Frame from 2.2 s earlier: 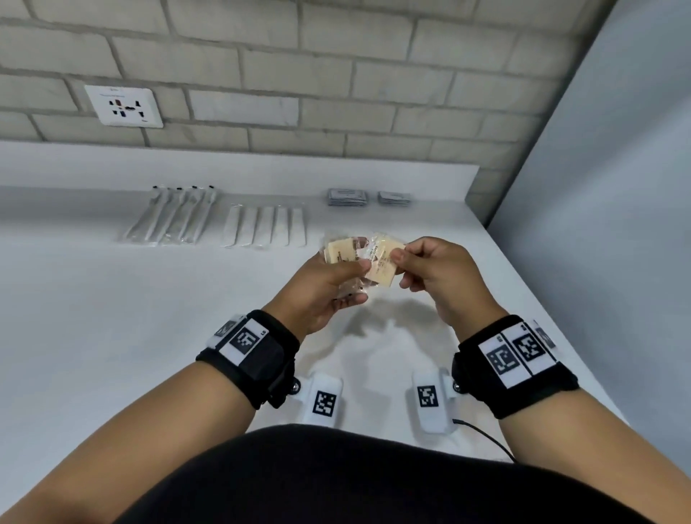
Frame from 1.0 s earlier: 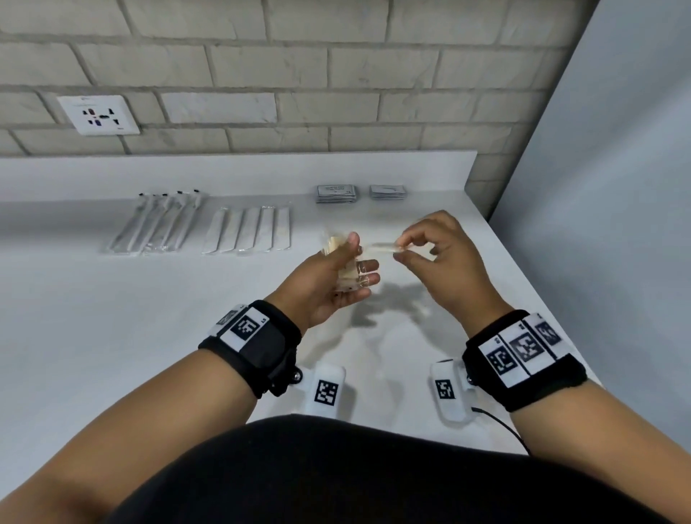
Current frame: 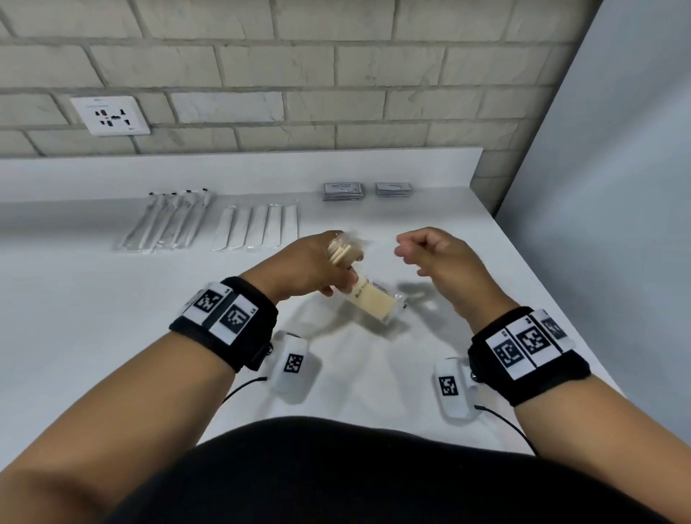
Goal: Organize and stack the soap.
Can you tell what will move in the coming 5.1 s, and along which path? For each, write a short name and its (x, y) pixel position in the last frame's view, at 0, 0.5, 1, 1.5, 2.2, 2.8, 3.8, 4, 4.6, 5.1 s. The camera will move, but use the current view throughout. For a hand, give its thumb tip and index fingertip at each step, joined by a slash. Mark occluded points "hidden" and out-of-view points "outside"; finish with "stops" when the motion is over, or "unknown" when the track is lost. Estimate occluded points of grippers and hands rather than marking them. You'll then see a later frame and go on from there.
bunch of wrapped cream soap bars: (343, 251) (342, 253) (331, 264) (331, 260) (322, 255) (321, 253) (316, 273) (301, 264) (304, 245) (303, 235)
wrapped cream soap bar: (374, 299) (379, 270) (401, 330) (399, 331) (399, 331) (399, 331) hidden hidden hidden hidden
wrapped cream soap bar: hidden hidden hidden (365, 265) (359, 257) (358, 253) (399, 327) stops
wrapped cream soap bar: hidden hidden hidden hidden hidden hidden hidden (333, 269) (334, 248) (341, 236)
left hand: (353, 278)/(358, 259) (365, 275)/(360, 256) (343, 270)/(350, 262) (361, 275)/(359, 265) (346, 254)/(350, 250) (349, 262)/(346, 252) (323, 281)/(328, 268) (325, 274)/(322, 263) (329, 254)/(328, 243) (330, 242)/(327, 235)
right hand: (402, 245)/(398, 240) (384, 266)/(387, 263) (404, 312)/(406, 294) (373, 241)/(378, 247) (380, 254)/(367, 246) (372, 247)/(377, 236) (400, 313)/(382, 300) (352, 269)/(354, 258) (367, 244)/(363, 226) (346, 257)/(352, 249)

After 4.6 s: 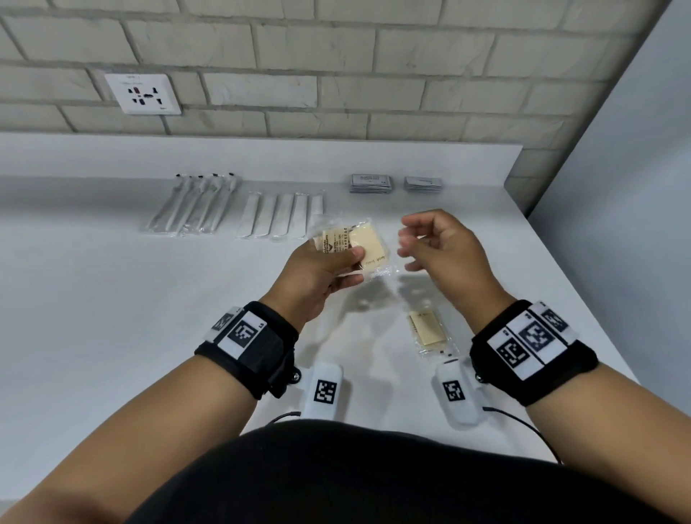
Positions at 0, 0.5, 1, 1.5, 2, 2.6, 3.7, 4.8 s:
bunch of wrapped cream soap bars: (336, 240) (336, 230) (339, 262) (340, 258) (335, 275) (340, 252) (336, 276) (406, 273)
wrapped cream soap bar: (369, 245) (379, 234) (442, 303) (425, 331) (425, 331) (425, 331) hidden hidden
wrapped cream soap bar: hidden hidden hidden (374, 266) (411, 239) (386, 258) (429, 329) (428, 332)
left hand: (362, 251)/(360, 239) (364, 238)/(361, 230) (341, 251)/(353, 247) (370, 265)/(373, 261) (346, 237)/(360, 254) (369, 252)/(373, 254) (313, 236)/(363, 267) (352, 248)/(366, 259)
right hand: (403, 243)/(400, 224) (380, 255)/(386, 247) (436, 287)/(424, 275) (394, 264)/(395, 259) (414, 241)/(419, 245) (406, 263)/(401, 268) (431, 322)/(421, 304) (405, 246)/(405, 251)

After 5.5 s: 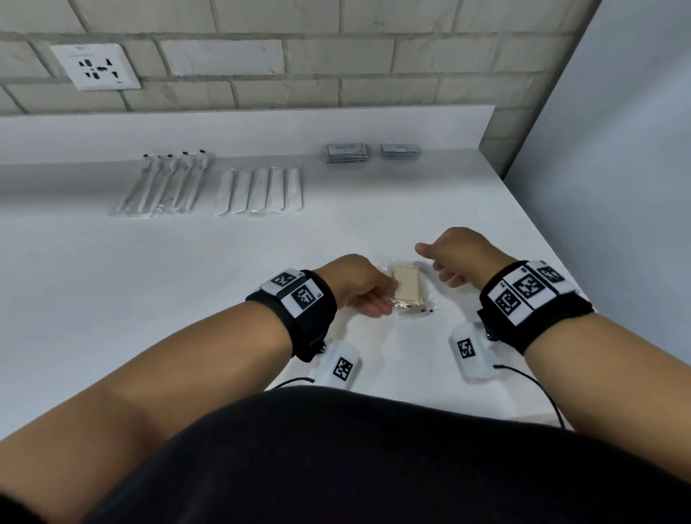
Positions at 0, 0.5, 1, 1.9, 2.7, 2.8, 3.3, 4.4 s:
bunch of wrapped cream soap bars: (407, 285) (387, 260) (386, 268) (379, 273) (338, 199) (346, 211) (343, 206) (440, 184)
left hand: (396, 288)/(390, 296) (383, 278)/(364, 247) (380, 291)/(370, 255) (371, 283)/(367, 261) (361, 197)/(362, 195) (361, 211)/(369, 206) (359, 196)/(363, 191) (452, 189)/(447, 197)
right hand: (414, 252)/(429, 264) (395, 270)/(399, 256) (390, 290)/(386, 246) (390, 277)/(386, 265) (357, 223)/(371, 168) (352, 255)/(342, 155) (356, 205)/(368, 153) (442, 196)/(444, 190)

